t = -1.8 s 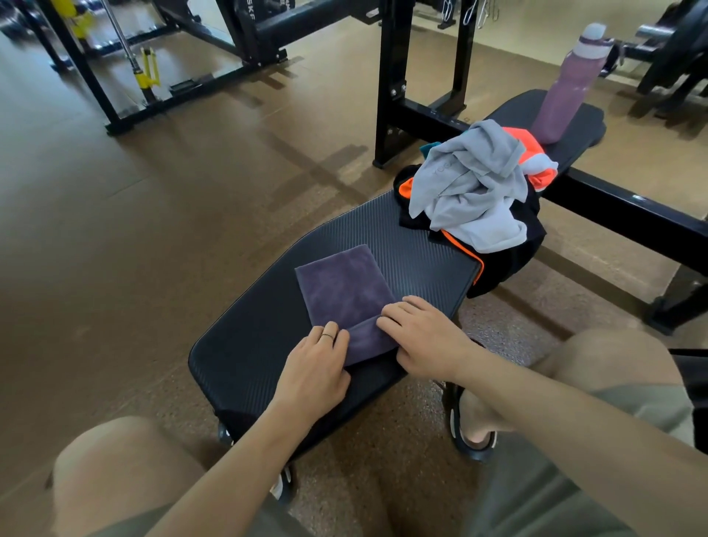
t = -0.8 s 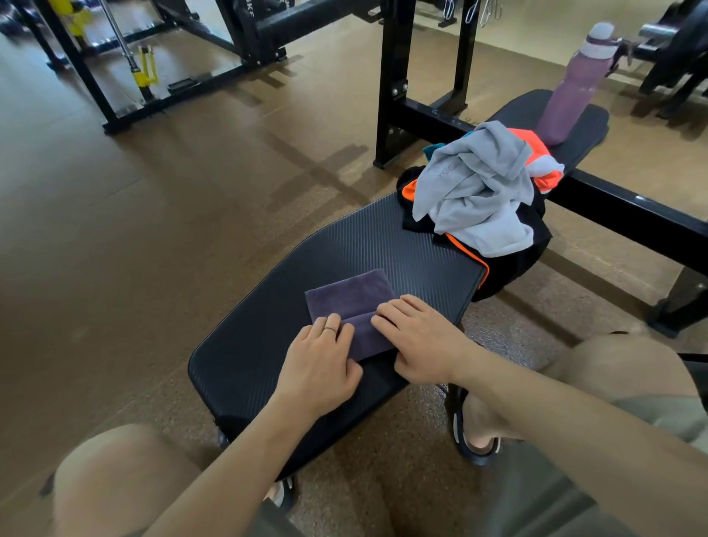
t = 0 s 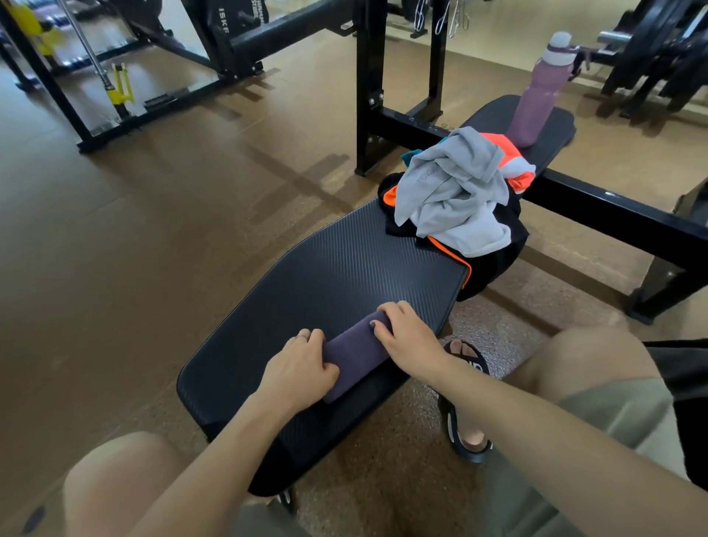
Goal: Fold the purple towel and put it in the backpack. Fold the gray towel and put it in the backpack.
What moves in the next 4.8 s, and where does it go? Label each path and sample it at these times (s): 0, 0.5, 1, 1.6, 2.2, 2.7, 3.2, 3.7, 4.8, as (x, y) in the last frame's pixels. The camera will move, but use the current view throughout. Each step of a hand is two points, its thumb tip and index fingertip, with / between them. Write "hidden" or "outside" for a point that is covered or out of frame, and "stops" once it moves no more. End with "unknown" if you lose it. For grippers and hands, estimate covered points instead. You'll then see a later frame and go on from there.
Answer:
purple towel: (355, 354) (410, 351) outside (617, 411) hidden hidden hidden hidden hidden
gray towel: (448, 183) (448, 183) (448, 183) (448, 183) (448, 183) (443, 178) (425, 175) (372, 300) (374, 327)
left hand: (327, 359)/(323, 350) (401, 375)/(414, 364) (702, 380)/(679, 342) (656, 471)/(684, 436) (542, 282)/(540, 259) (431, 255)/(417, 236) (410, 244)/(386, 208) (354, 308)/(343, 299) (352, 318)/(331, 312)
right hand: (374, 318)/(376, 312) (408, 329)/(413, 336) outside (649, 455)/(653, 426) (569, 315)/(563, 306) (454, 201)/(485, 187) (445, 158)/(445, 156) (389, 300)/(390, 288) (386, 287)/(384, 283)

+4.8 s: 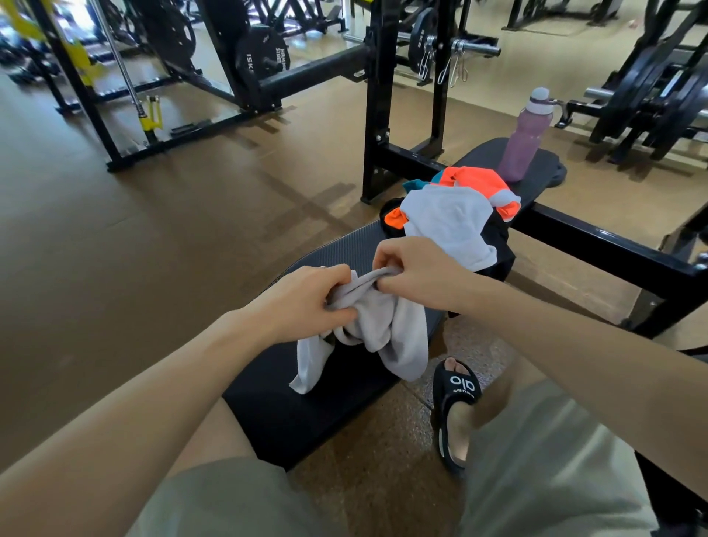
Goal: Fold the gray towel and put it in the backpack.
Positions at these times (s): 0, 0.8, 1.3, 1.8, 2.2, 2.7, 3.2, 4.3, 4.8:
gray towel: (371, 323) (371, 286) (372, 310) (371, 303) (370, 264) (280, 328) (324, 326) (356, 314) (375, 326)
left hand: (351, 309)/(334, 300) (290, 241)/(294, 243) (367, 268)/(359, 281) (329, 275)/(322, 275) (296, 281)/(287, 290) (324, 237)/(300, 250) (320, 266)/(307, 258) (320, 252)/(335, 251) (360, 253)/(348, 262)
right hand: (382, 282)/(380, 279) (402, 232)/(408, 249) (380, 235)/(361, 238) (389, 205)/(387, 205) (429, 162)/(428, 161) (321, 281)/(324, 259) (347, 256)/(344, 260) (368, 253)/(378, 260) (367, 246)/(368, 255)

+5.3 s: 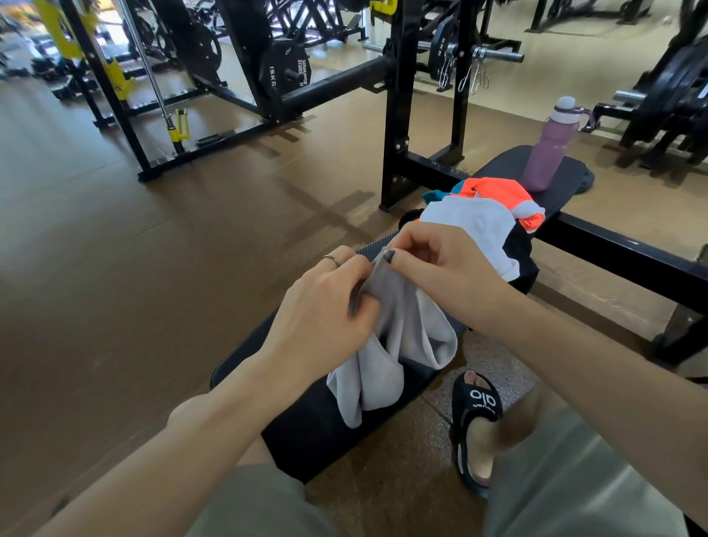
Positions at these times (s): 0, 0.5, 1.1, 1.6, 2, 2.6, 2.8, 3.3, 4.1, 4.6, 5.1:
gray towel: (393, 332) (392, 302) (375, 282) (346, 287) (344, 299) (326, 284) (307, 244) (351, 335) stops
left hand: (360, 295)/(361, 303) (341, 346)/(336, 357) (261, 279)/(264, 282) (242, 259)/(241, 258) (238, 265)/(231, 261) (221, 243)/(219, 246) (200, 231)/(192, 230) (324, 425)/(318, 421) (322, 321)/(311, 306) stops
right hand: (390, 250)/(391, 262) (415, 205)/(419, 219) (477, 189)/(480, 205) (475, 221)/(453, 223) (470, 235)/(457, 229) (424, 192)/(410, 197) (419, 188)/(410, 190) (468, 362)/(449, 348) (387, 258)/(380, 249) (378, 260)/(372, 252) (365, 271)/(359, 252)

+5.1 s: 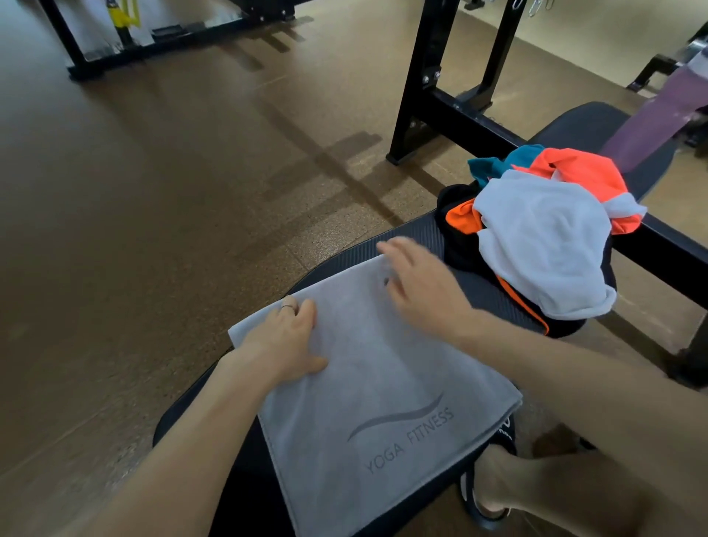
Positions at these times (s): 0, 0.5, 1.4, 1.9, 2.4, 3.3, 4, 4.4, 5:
gray towel: (371, 382) (363, 379) (379, 383) (384, 383) (382, 390) (379, 403) (368, 387) stops
left hand: (328, 357)/(313, 325) (353, 525)/(331, 464) (449, 447)/(450, 425) (466, 469)/(454, 450) (454, 371)/(468, 347) (440, 297)/(440, 289) (397, 251)/(388, 255) (400, 249)/(388, 254) (402, 242)/(395, 248)
right hand: (392, 279)/(385, 247) (483, 374)/(484, 346) (517, 397)/(520, 410) (515, 406)/(516, 415) (509, 408)/(513, 419) (512, 412)/(519, 425) (509, 408)/(510, 415) (508, 401)/(510, 409) (507, 399)/(508, 403)

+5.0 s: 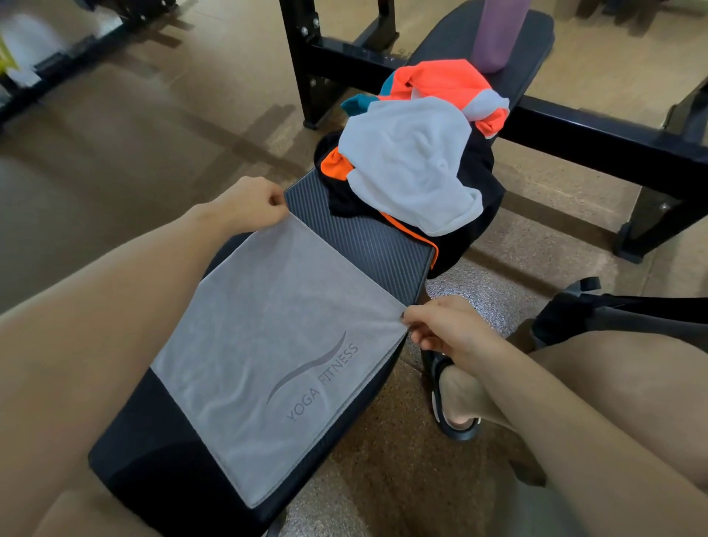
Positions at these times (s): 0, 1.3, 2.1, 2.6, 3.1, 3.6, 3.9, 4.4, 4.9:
gray towel: (277, 349) (278, 350) (281, 352) (283, 357) (278, 365) (269, 367) (267, 374) (267, 374) (261, 371)
left hand: (280, 207)/(278, 216) (359, 374)/(362, 362) (375, 381)/(364, 378) (379, 370)/(379, 365) (368, 390)/(376, 378) (359, 413)/(373, 388) (331, 461)/(353, 414) (256, 507)/(261, 499) (236, 484)/(235, 478)
right hand: (402, 323)/(404, 326) (404, 316)/(408, 320) (408, 319)/(411, 324) (412, 319)/(416, 318) (399, 318)/(386, 287) (371, 330)/(360, 289) (345, 354)/(335, 308) (295, 482)/(267, 430) (249, 481)/(250, 468)

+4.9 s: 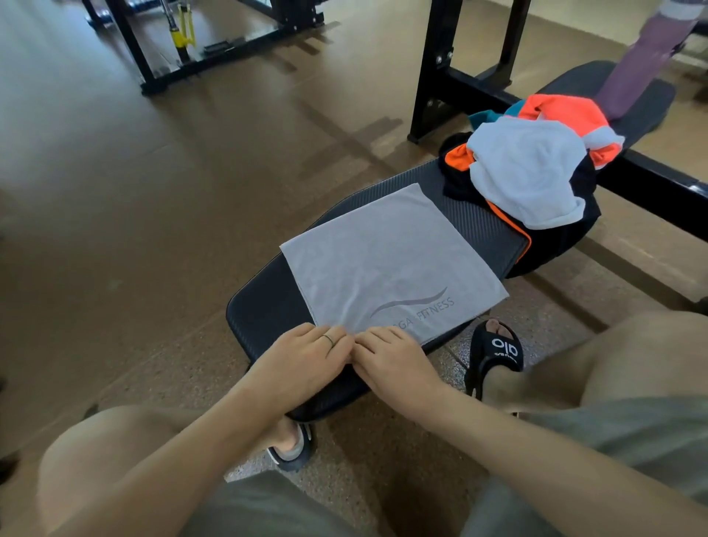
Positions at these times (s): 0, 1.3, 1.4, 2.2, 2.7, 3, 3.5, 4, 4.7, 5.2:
gray towel: (389, 271) (401, 269) (407, 266) (410, 266) (415, 268) (403, 253) (406, 263) (407, 272) (400, 260) (397, 258)
left hand: (346, 349)/(342, 349) (324, 198)/(336, 199) (354, 188)/(363, 191) (391, 195)/(391, 202) (387, 189)/(386, 171) (438, 305)/(429, 268) (430, 365)/(436, 313) (398, 362)/(408, 348) (379, 286)/(383, 293) (366, 303)/(370, 300)
right hand: (351, 355)/(350, 350) (457, 309)/(451, 316) (476, 298)/(471, 309) (492, 284)/(489, 298) (492, 283)/(502, 272) (460, 294)/(457, 267) (451, 311)/(456, 276) (476, 353)/(453, 313) (450, 274)/(460, 285) (441, 264)/(452, 269)

